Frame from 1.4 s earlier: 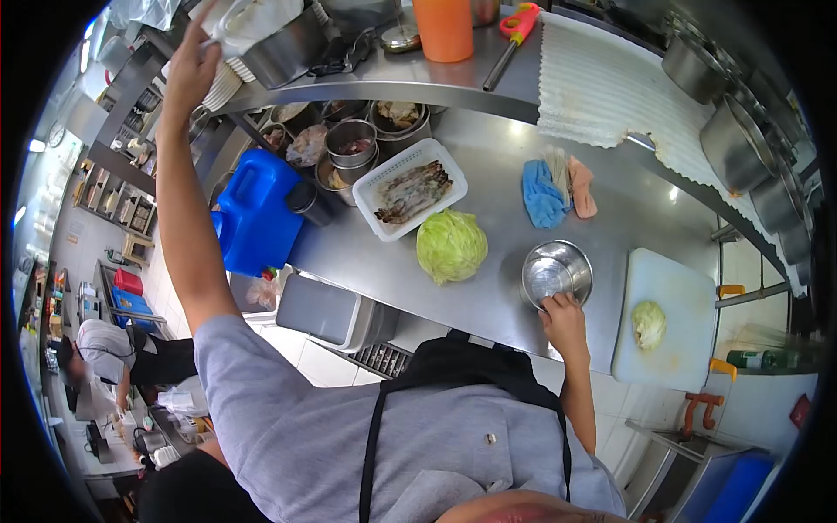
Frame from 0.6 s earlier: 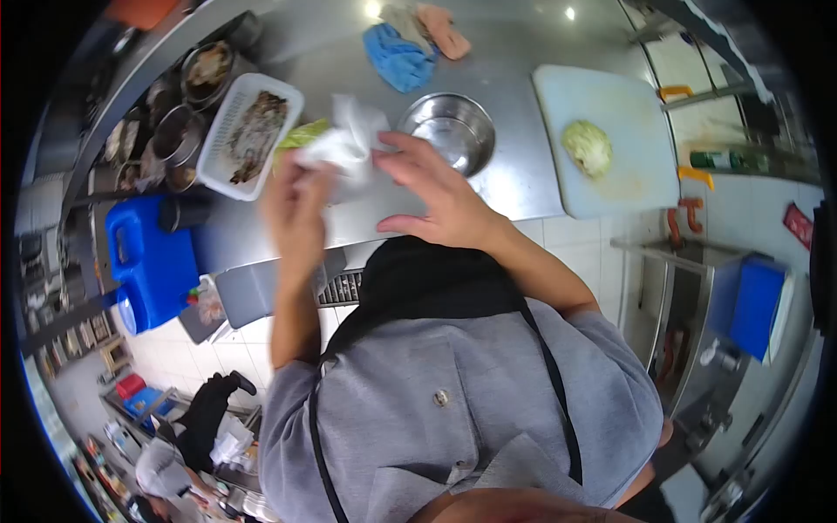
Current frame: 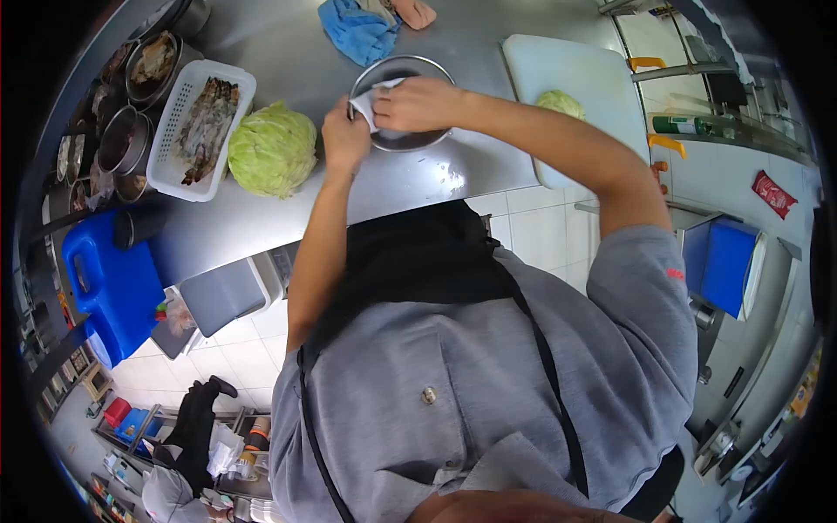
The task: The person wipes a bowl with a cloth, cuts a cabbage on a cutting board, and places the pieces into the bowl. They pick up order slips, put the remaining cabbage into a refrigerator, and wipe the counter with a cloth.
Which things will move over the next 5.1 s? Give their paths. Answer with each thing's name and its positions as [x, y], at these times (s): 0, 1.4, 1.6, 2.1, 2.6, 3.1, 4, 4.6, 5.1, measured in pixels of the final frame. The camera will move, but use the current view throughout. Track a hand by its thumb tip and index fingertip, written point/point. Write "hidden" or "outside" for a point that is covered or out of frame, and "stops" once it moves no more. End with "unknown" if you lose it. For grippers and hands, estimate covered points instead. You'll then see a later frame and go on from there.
white paper towel: [371, 105] [410, 116] [428, 105] [417, 75] [468, 101] [461, 101] [427, 92] [406, 91] [416, 113]
stainless steel bowl: [403, 103] [421, 116] [424, 111] [412, 120] [430, 110] [419, 103] [451, 127] [452, 102] [452, 110]
left hand: [366, 108]/[362, 97] [376, 85]/[372, 83] [401, 79]/[375, 58] [368, 110]/[353, 92] [384, 84]/[393, 63] [370, 99]/[358, 83] [428, 103]/[407, 78] [407, 102]/[403, 105] [406, 97]/[404, 81]
right hand: [397, 119]/[399, 114] [412, 78]/[405, 74] [443, 69]/[432, 62] [432, 98]/[423, 93] [424, 139]/[425, 136] [415, 111]/[411, 106] [452, 86]/[449, 60] [420, 82]/[420, 73] [427, 127]/[424, 126]

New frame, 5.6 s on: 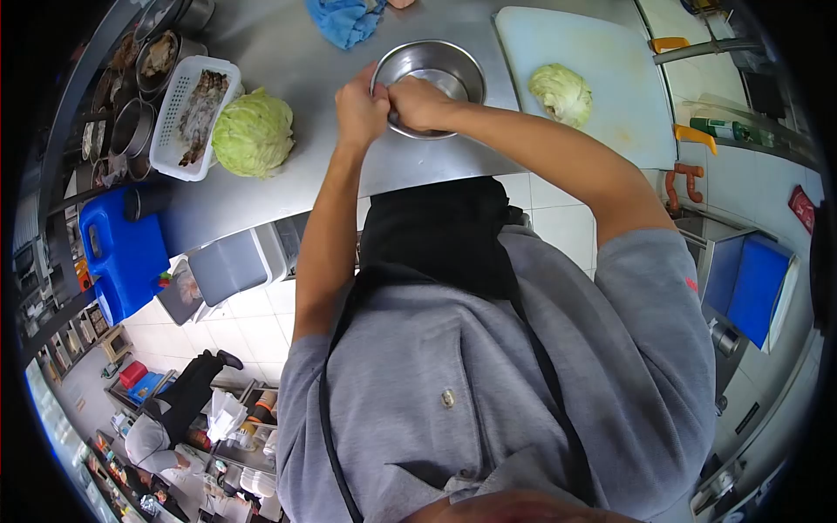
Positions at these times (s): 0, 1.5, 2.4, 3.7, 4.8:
white paper towel: hidden [309, 180] [251, 267] stops
small cabbage half: [560, 94] [560, 94] [560, 94] [614, 105] [608, 130]
left hand: [379, 84]/[376, 65] [335, 183]/[304, 145] [300, 252]/[300, 251] [626, 98]/[620, 81] [549, 90]/[537, 77]
right hand: [408, 111]/[402, 106] [376, 128]/[363, 121] [501, 204]/[500, 193] [653, 125]/[630, 108] [647, 135]/[605, 96]

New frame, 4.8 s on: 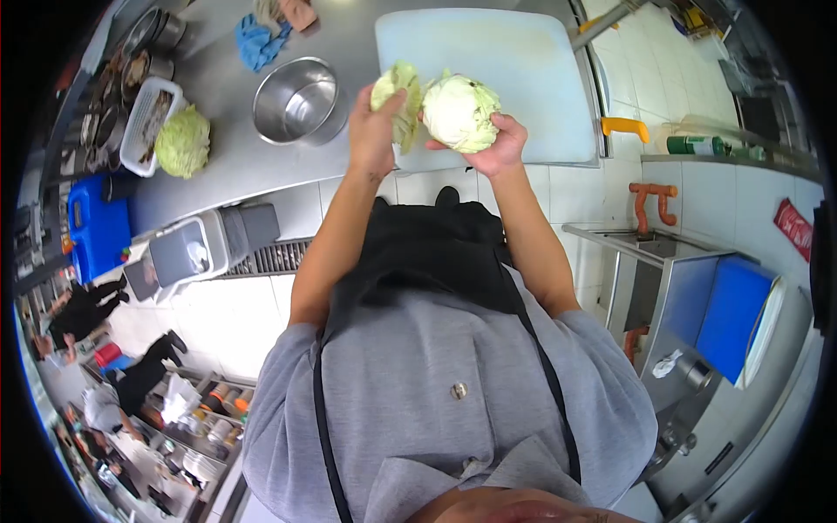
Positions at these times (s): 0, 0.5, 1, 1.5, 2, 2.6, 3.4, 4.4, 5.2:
small cabbage half: [460, 114] [533, 132] [548, 146] [522, 125] [502, 124] [487, 113] [422, 90] [432, 89] [440, 87]
outer cabbage leaves: [398, 99] [423, 91] [273, 222] [185, 262] hidden hidden hidden hidden hidden
chef's knife with orange handle: [624, 127] [624, 127] [624, 127] [624, 127] [624, 127] [627, 125] [525, 170] [501, 178] [505, 130]
left hand: [377, 82]/[380, 74] [454, 94]/[449, 80] [262, 209]/[266, 203] [184, 271]/[195, 260] [322, 221]/[326, 211] [485, 133]/[503, 99] [423, 76]/[407, 61] [428, 74]/[418, 55] [437, 61]/[446, 51]
right hand: [505, 110]/[459, 79] [564, 141]/[535, 101] [562, 155]/[544, 120] [525, 127]/[518, 97] [518, 115]/[510, 103] [607, 124]/[609, 121] [545, 225]/[548, 205] [547, 246]/[528, 189] [573, 187]/[540, 144]

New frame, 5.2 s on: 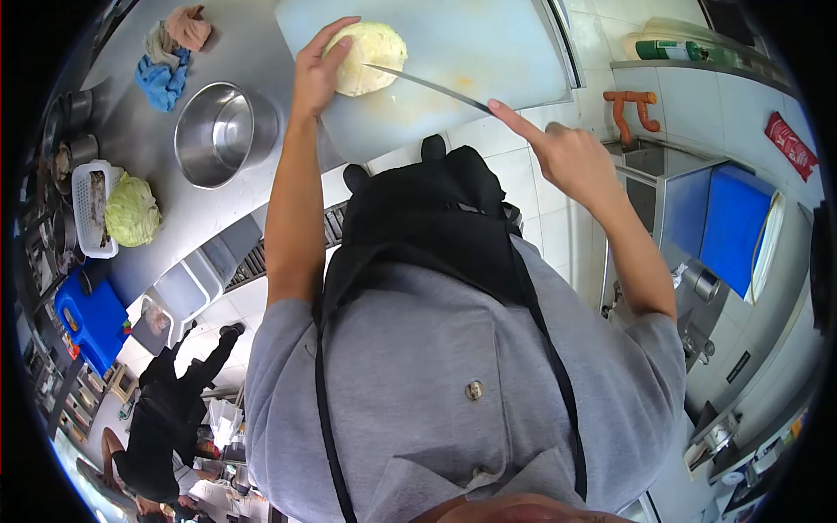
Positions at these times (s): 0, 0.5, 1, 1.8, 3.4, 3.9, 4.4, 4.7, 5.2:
small cabbage half: [366, 58] [372, 57] [373, 44] [374, 46] [371, 41] [371, 41] [394, 55] [366, 62] [390, 65]
chef's knife with orange handle: [451, 94] [448, 102] [526, 71] [442, 65] [492, 97] [478, 98] [521, 103] [508, 88] [464, 92]
left hand: [350, 34]/[359, 18] [361, 30]/[366, 15] [388, 66]/[381, 36] [352, 31]/[353, 24] [209, 275]/[212, 270] [357, 41]/[340, 13] [367, 55]/[404, 33] [321, 75]/[342, 33] [379, 91]/[371, 23]
right hand: [546, 139]/[497, 102] [545, 134]/[484, 103] [572, 119]/[553, 72] [485, 106]/[465, 60] [503, 126]/[506, 85] [490, 140]/[490, 127] [513, 149]/[513, 140] [526, 144]/[527, 105] [521, 151]/[502, 103]

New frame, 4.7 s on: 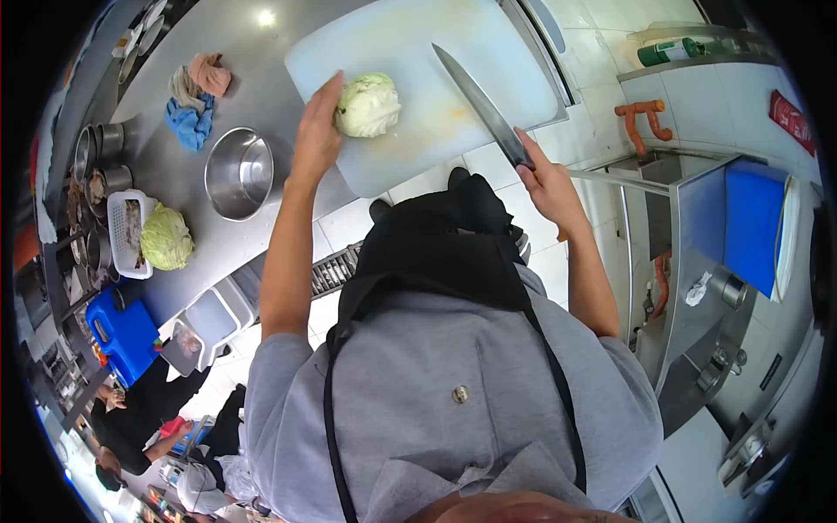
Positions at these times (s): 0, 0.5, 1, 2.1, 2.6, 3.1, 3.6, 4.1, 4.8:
small cabbage half: [368, 105] [389, 105] [391, 106] [396, 108] [407, 116] [408, 116] [408, 115] [404, 118] [398, 119]
chef's knife with orange handle: [489, 115] [452, 123] [441, 133] [470, 128] [437, 123] [433, 117] [419, 108] [407, 104] [412, 115]
left hand: [330, 118]/[343, 79] [382, 130]/[368, 68] [376, 129]/[366, 63] [408, 115]/[378, 82] [396, 90]/[398, 82] [392, 93]/[393, 83] [388, 93]/[391, 86] [384, 97]/[386, 91] [379, 111]/[378, 100]
right hand: [522, 166]/[518, 128] [515, 173]/[489, 130] [507, 193]/[472, 144] [513, 187]/[497, 135] [499, 193]/[465, 134] [488, 173]/[485, 154] [473, 159]/[470, 145] [458, 150]/[454, 137] [466, 164]/[465, 152]

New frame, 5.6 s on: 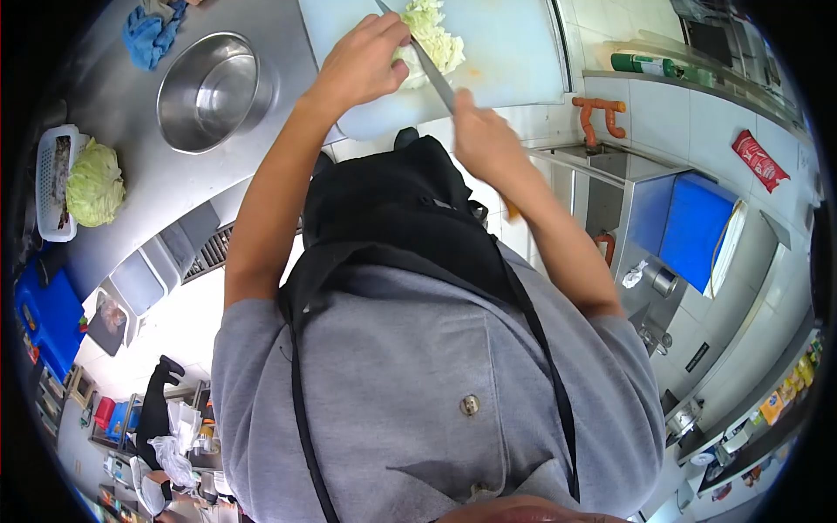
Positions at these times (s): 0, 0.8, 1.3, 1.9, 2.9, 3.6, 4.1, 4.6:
small cabbage half: [418, 55] [411, 58] [407, 56] [411, 54] [410, 48] [437, 38] [379, 8] [200, 82]
chef's knife with orange handle: [430, 69] [418, 60] [411, 66] [408, 66] [390, 78] [501, 10] [499, 3] [496, 2]
left hand: [397, 57]/[401, 40] [386, 59]/[390, 44] [384, 62]/[386, 46] [378, 65]/[377, 50] [370, 74]/[371, 61] [439, 65]/[448, 36] outside [164, 72]/[151, 55]
right hand: [458, 117]/[463, 105] [451, 114]/[453, 99] [438, 105]/[440, 88] [429, 104]/[441, 94] [417, 120]/[421, 107] [510, 52]/[522, 40] stops

